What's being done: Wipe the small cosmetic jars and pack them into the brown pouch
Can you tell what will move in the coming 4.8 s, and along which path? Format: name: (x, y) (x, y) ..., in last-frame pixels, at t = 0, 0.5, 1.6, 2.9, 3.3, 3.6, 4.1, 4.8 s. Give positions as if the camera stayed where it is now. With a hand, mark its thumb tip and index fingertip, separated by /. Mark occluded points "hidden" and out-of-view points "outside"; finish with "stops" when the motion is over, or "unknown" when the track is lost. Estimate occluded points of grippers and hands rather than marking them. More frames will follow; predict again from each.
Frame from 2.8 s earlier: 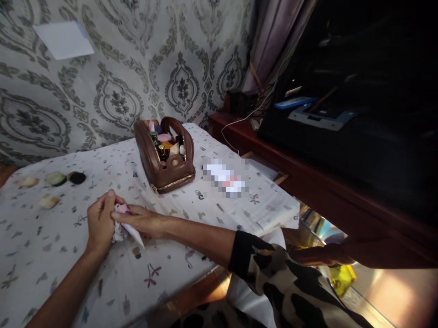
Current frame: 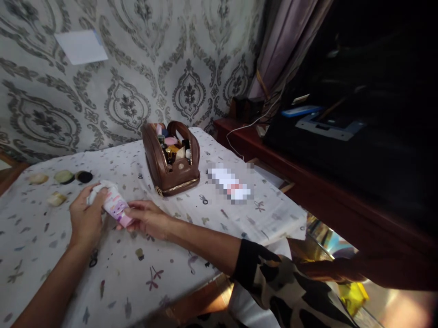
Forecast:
pink and white cosmetic tube: (117, 207) (116, 210) (141, 203) (171, 134) stops
white wipe: (100, 190) (95, 187) (115, 192) (125, 200) (125, 203) (125, 204) (129, 205) (131, 204)
left hand: (108, 187)/(107, 184) (98, 184)/(99, 186) (120, 193)/(120, 186) (124, 194)/(134, 187) (126, 195)/(135, 191) (127, 196)/(137, 191) (130, 197)/(140, 193) (132, 198)/(141, 194)
right hand: (116, 207)/(120, 211) (109, 230)/(115, 217) (127, 214)/(129, 196) (168, 136)/(172, 133) (166, 138)/(171, 136) (174, 136)/(175, 136) (176, 142)/(176, 139) (169, 140)/(174, 139)

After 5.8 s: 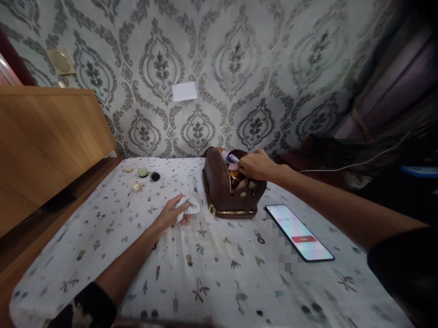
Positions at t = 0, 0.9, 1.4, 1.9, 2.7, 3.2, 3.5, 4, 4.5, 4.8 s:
white wipe: (187, 208) hidden hidden (188, 207) (187, 225) (186, 222) (184, 223) (177, 234) (180, 227) (180, 225)
green jar with dark green lid: (142, 172) (142, 172) (164, 186) (195, 204) (194, 209) (195, 214) (188, 211) (183, 214) stops
left hand: (192, 202)/(191, 203) (144, 171)/(141, 164) (148, 169)/(145, 164) (192, 206)/(192, 197) (190, 206)/(196, 202) (199, 219)/(197, 205) (190, 208)/(189, 208) (171, 195)/(178, 209) (184, 199)/(190, 203) (182, 198)/(184, 195)
right hand: (239, 167)/(243, 167) (190, 207)/(183, 210) (192, 206)/(184, 210) (201, 199)/(188, 206) (185, 217)/(190, 205) (196, 202)/(191, 211) (192, 207)/(187, 213) (188, 206)/(181, 215) (180, 220)/(183, 212) (181, 223)/(184, 207)

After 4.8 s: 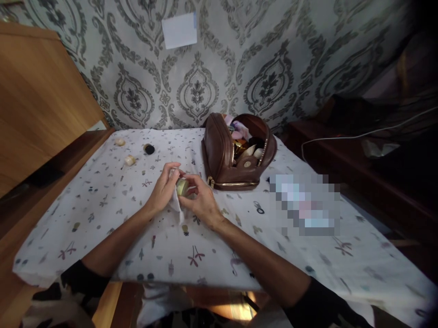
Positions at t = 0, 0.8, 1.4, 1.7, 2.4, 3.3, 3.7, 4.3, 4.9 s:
white wipe: (175, 198) (189, 192) (170, 180) (182, 177) (176, 169) (173, 186) (180, 183) (208, 174) (238, 165)
green jar with dark green lid: (181, 187) (196, 185) (185, 178) (187, 172) (185, 181) (188, 183) (228, 151) (248, 133) (245, 122)
left hand: (177, 170)/(180, 167) (187, 187)/(199, 175) (184, 172)/(187, 164) (191, 186)/(182, 164) (180, 171)/(184, 178) (191, 189)/(190, 179) (193, 190)/(191, 195) unknown
right hand: (177, 196)/(180, 179) (184, 190)/(187, 178) (188, 180)/(190, 178) (186, 184)/(192, 182) (189, 177)/(185, 180) (187, 193)/(186, 168) (223, 156)/(229, 135) (247, 138)/(247, 129) (246, 126)/(244, 118)

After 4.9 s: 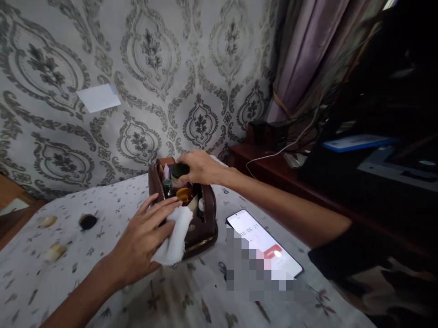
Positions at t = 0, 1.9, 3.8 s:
white wipe: (174, 237) (143, 266) (44, 231)
left hand: (174, 243)/(183, 225) (144, 234)/(157, 213) (39, 240)/(54, 225)
right hand: (180, 178)/(177, 169) (186, 215)/(181, 218) (163, 211)/(154, 212)

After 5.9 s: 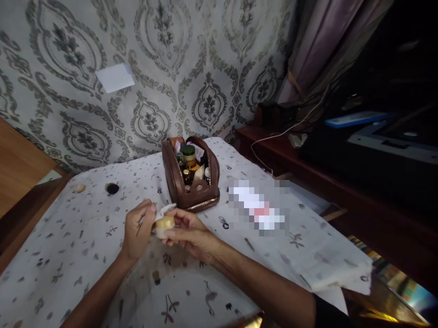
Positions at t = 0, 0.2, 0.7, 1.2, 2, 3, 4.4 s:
white wipe: (163, 213) (164, 195) hidden hidden hidden hidden hidden
small jar with yellow lid: (164, 227) (190, 200) (199, 152) (187, 166) (188, 168) hidden hidden
left hand: (153, 203)/(149, 225) (160, 189)/(166, 185) (170, 185)/(191, 172) (172, 183)/(189, 174) (173, 185)/(190, 174) (173, 186)/(191, 171) (91, 187)/(98, 182)
right hand: (165, 234)/(164, 218) (190, 205)/(183, 186) (195, 159)/(194, 148) (189, 171)/(183, 169) (191, 172)/(186, 177) (202, 157)/(192, 165) (169, 239)/(159, 243)

